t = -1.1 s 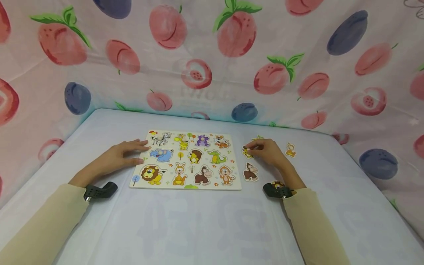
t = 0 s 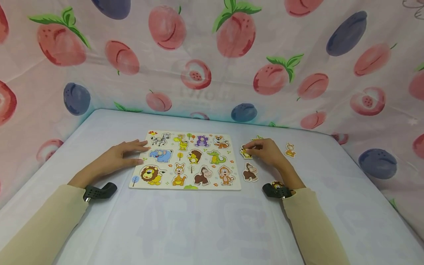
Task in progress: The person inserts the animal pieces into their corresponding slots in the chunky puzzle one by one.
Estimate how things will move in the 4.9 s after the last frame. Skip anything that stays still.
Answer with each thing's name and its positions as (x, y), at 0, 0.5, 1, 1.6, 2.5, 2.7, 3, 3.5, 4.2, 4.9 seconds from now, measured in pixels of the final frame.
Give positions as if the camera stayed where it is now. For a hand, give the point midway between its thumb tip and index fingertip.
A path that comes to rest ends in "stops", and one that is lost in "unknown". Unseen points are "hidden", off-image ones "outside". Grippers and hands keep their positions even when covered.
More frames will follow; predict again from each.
brown and yellow hedgehog puzzle piece: (246, 152) (246, 152) (245, 150) (241, 147) (226, 144) (222, 144) (216, 144) (207, 146) (197, 149) (195, 156)
right hand: (246, 150) (245, 149) (243, 147) (239, 144) (225, 141) (221, 141) (215, 141) (206, 143) (197, 147) (194, 152)

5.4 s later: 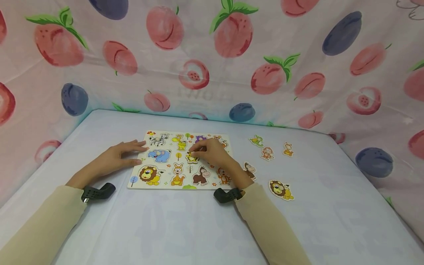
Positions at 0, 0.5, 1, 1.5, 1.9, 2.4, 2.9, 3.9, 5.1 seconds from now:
right hand: (192, 153) (192, 154) (192, 154) (192, 155) (192, 155) (199, 143) (221, 133) (252, 127) (258, 138)

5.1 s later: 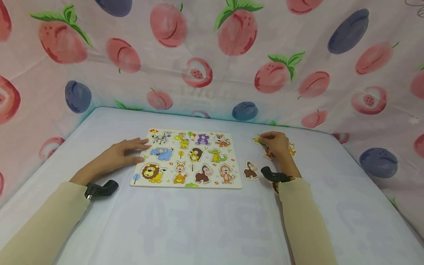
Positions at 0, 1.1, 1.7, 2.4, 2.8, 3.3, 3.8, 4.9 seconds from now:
green crocodile puzzle piece: (260, 140) (255, 140) (250, 137) (237, 140) (230, 145) (224, 149) (220, 153) (218, 155)
right hand: (261, 137) (256, 137) (249, 135) (236, 138) (231, 142) (225, 146) (221, 150) (218, 153)

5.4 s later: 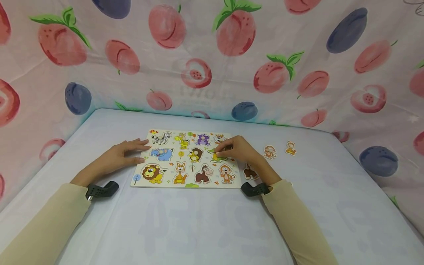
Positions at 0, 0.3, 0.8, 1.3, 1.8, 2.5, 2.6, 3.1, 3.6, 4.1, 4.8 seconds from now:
right hand: (217, 154) (217, 154) (217, 154) (217, 154) (217, 154) (230, 138) (234, 136) (252, 145) (270, 160) (279, 176) (282, 186)

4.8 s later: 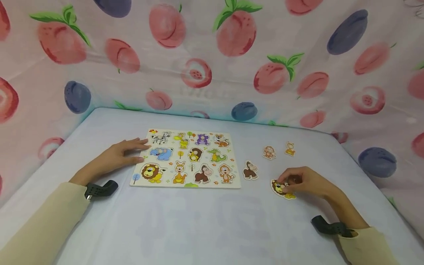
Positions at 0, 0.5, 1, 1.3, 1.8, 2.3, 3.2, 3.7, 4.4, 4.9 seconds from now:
yellow lion puzzle piece: (284, 189) (283, 190) (283, 189) (281, 189) (275, 183) (256, 172) (231, 168) (216, 167) (196, 166) (185, 168)
right hand: (281, 186) (282, 188) (282, 188) (280, 186) (274, 180) (255, 172) (230, 165) (216, 164) (195, 164) (184, 166)

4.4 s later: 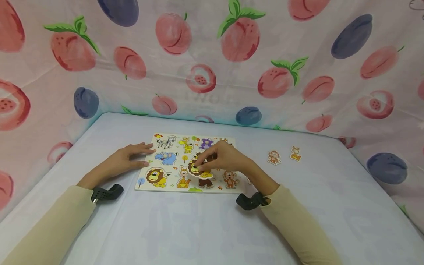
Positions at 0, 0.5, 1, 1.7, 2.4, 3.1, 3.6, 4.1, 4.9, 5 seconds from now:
yellow lion puzzle piece: (199, 170) (189, 172) (177, 173) (161, 178) (156, 177) stops
right hand: (199, 168) (188, 170) (175, 171) (161, 176) (155, 173) stops

